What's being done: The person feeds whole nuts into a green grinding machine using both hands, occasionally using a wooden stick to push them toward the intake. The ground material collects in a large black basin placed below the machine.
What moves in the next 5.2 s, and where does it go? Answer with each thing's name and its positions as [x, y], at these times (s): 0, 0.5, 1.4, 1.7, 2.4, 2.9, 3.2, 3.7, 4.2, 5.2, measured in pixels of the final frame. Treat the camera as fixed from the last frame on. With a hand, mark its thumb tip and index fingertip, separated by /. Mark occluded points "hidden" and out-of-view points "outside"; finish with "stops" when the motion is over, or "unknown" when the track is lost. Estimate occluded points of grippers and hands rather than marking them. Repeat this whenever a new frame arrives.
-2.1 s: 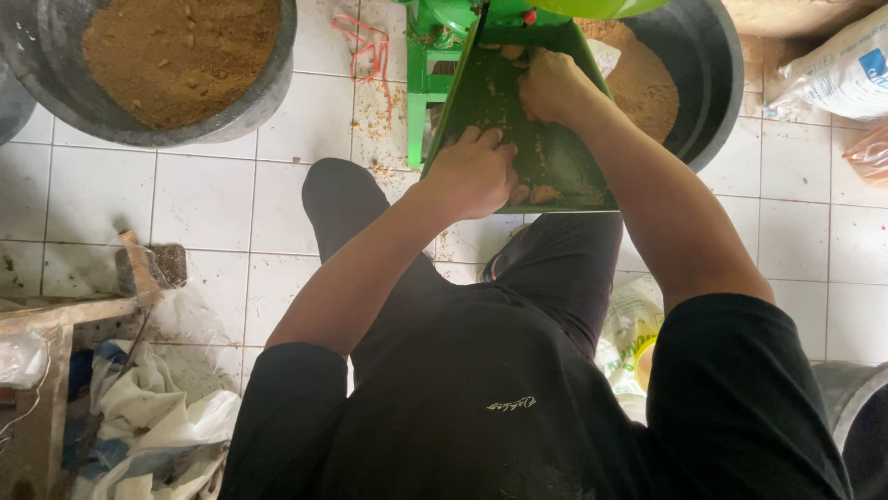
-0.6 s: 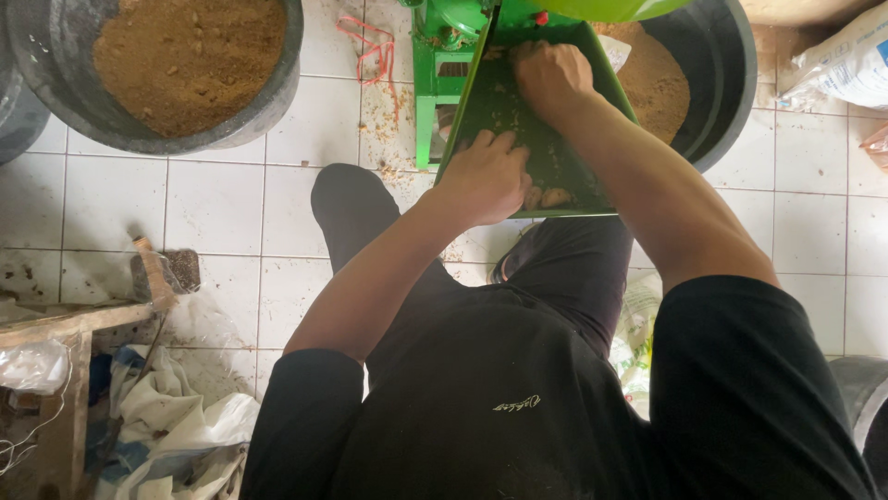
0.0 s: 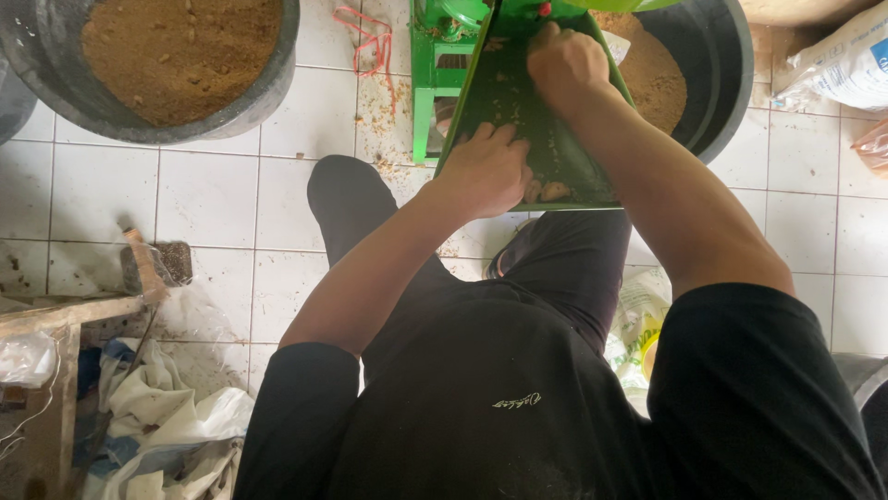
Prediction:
pile of tan whole nuts: [541, 190] [541, 190] [541, 190] [541, 190] [541, 190] [512, 156] [492, 156] [483, 164] [466, 168] [459, 166]
left hand: [522, 173]/[516, 154] [523, 172]/[519, 150] [522, 174]/[518, 151] [518, 176]/[506, 168] [520, 180]/[510, 167] [503, 157]/[496, 99] [469, 159]/[475, 106] [492, 87]/[497, 64] [484, 87]/[476, 72] [484, 78]/[520, 32]
right hand: [546, 59]/[550, 44] [578, 93]/[578, 87] [564, 87]/[563, 75] [561, 97]/[545, 65] [544, 62]/[542, 49] [518, 171]/[517, 117] [485, 188]/[476, 119] [471, 186]/[458, 127] [458, 182]/[453, 120] [449, 191]/[449, 122]

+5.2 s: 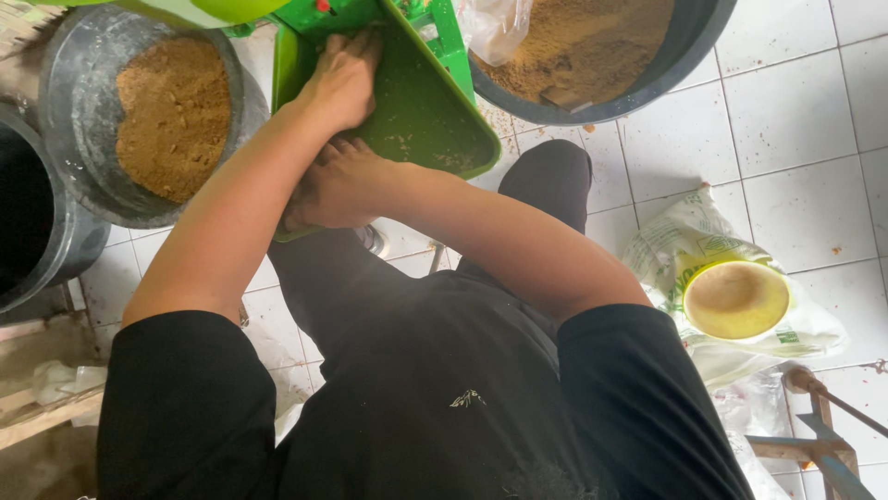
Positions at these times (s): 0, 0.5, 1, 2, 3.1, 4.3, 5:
flat wooden stick: [572, 101] [572, 101] [572, 101] [572, 101] [570, 91] [499, 30] [603, 36]
pile of tan whole nuts: [305, 197] [305, 192] [304, 197] [299, 199] [392, 172] [384, 215] [395, 198]
left hand: [362, 90]/[375, 32] [350, 90]/[366, 42] [357, 98]/[373, 29] [342, 96]/[361, 115] [404, 222]/[402, 150] [398, 241]/[404, 196] [408, 243]/[418, 180]
right hand: [295, 225]/[298, 156] [295, 224]/[292, 169] [284, 227]/[284, 159] [295, 221]/[299, 196] [574, 112]/[589, 81] [533, 7]/[532, 10] [672, 23]/[677, 26]

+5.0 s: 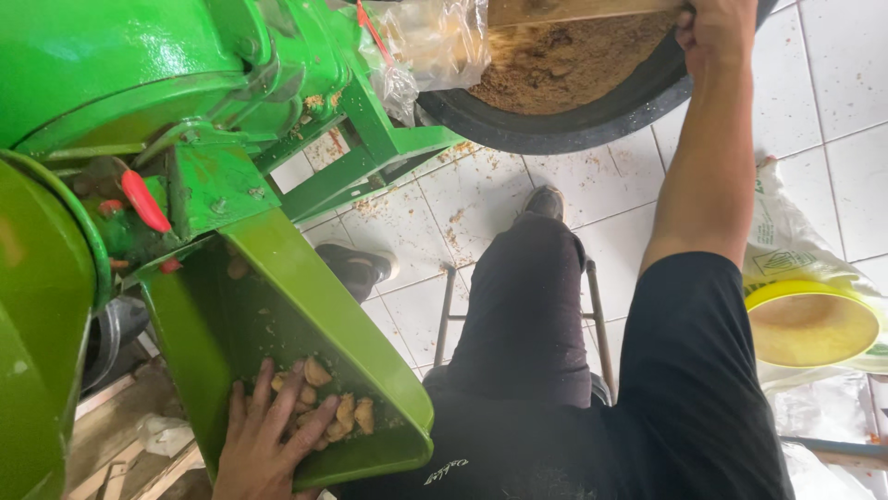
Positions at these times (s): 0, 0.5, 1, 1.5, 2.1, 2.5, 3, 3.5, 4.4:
flat wooden stick: [583, 7] [446, 17] [655, 15] [568, 108] hidden hidden hidden hidden hidden
pile of tan whole nuts: [322, 406] [332, 412] [324, 421] [297, 431] [292, 441] [276, 450] [275, 446] stops
left hand: [341, 476]/[334, 398] [346, 480]/[337, 402] [335, 480]/[330, 411] [325, 473]/[304, 411] [307, 482]/[266, 397] outside/[243, 390] outside/[243, 386] outside/[256, 390] outside/[225, 379]
right hand: outside [470, 1]/[472, 5] outside [574, 107]/[574, 90] [253, 263]/[200, 242] [311, 330]/[277, 296] [303, 295]/[257, 245] [334, 279]/[248, 199] [281, 440]/[268, 411]

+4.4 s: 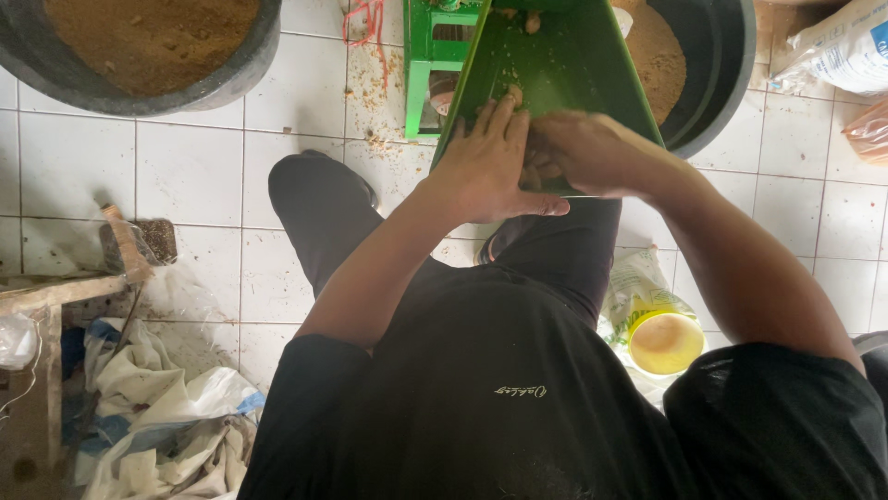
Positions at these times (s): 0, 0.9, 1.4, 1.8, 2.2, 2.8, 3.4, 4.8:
pile of tan whole nuts: [537, 164] [536, 160] [532, 152] [535, 142] [530, 165] [533, 162] [530, 167] [531, 170]
left hand: [562, 215]/[518, 103] [554, 215]/[536, 144] [554, 212]/[540, 142] [554, 212]/[538, 134] [553, 213]/[529, 121] [553, 214]/[540, 151] stops
right hand: [547, 164]/[532, 145] [543, 77]/[535, 18] [560, 102]/[534, 7] [553, 127]/[544, 104] [548, 165]/[546, 167] [579, 115]/[553, 86] [567, 74]/[544, 23] [563, 78]/[548, 36]

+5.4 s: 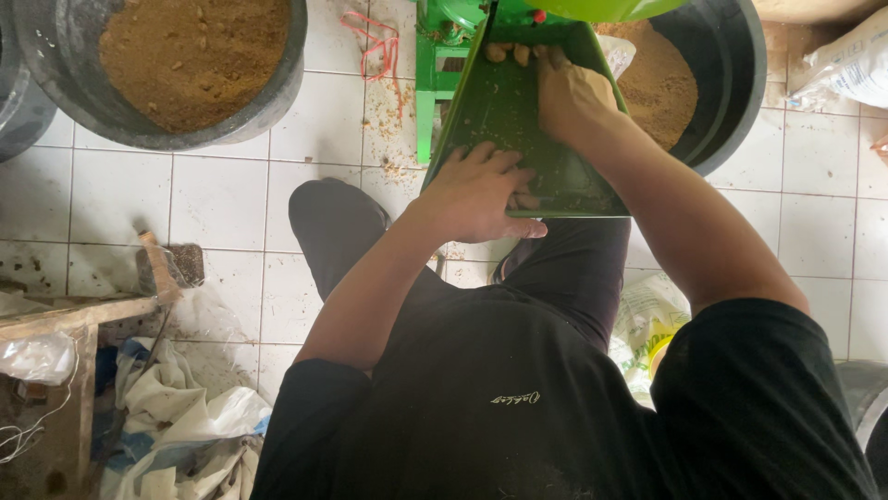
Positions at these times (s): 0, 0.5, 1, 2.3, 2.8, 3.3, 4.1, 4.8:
right hand: [555, 105]/[547, 45] [551, 107]/[539, 54] [551, 113]/[536, 58] [529, 85]/[522, 67] [495, 93]/[490, 75] [549, 85]/[541, 73] [550, 75]/[544, 59] [545, 90]/[543, 51]

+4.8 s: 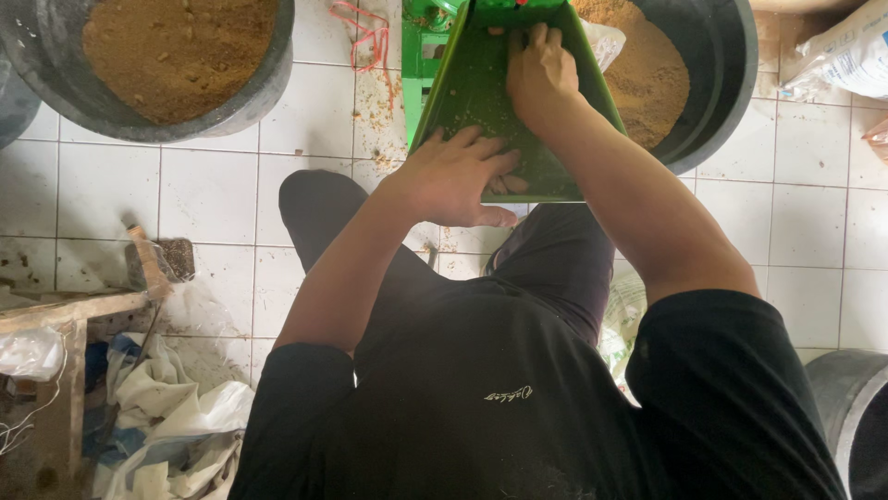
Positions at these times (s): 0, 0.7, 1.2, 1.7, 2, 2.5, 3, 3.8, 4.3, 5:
right hand: [525, 75]/[522, 35] [531, 85]/[535, 36] [535, 76]/[539, 33] [530, 72]/[526, 38] [520, 85]/[495, 41] [527, 62]/[528, 43] [530, 63]/[535, 56] [532, 69]/[539, 68] [541, 85]/[542, 74] [522, 83]/[496, 27]

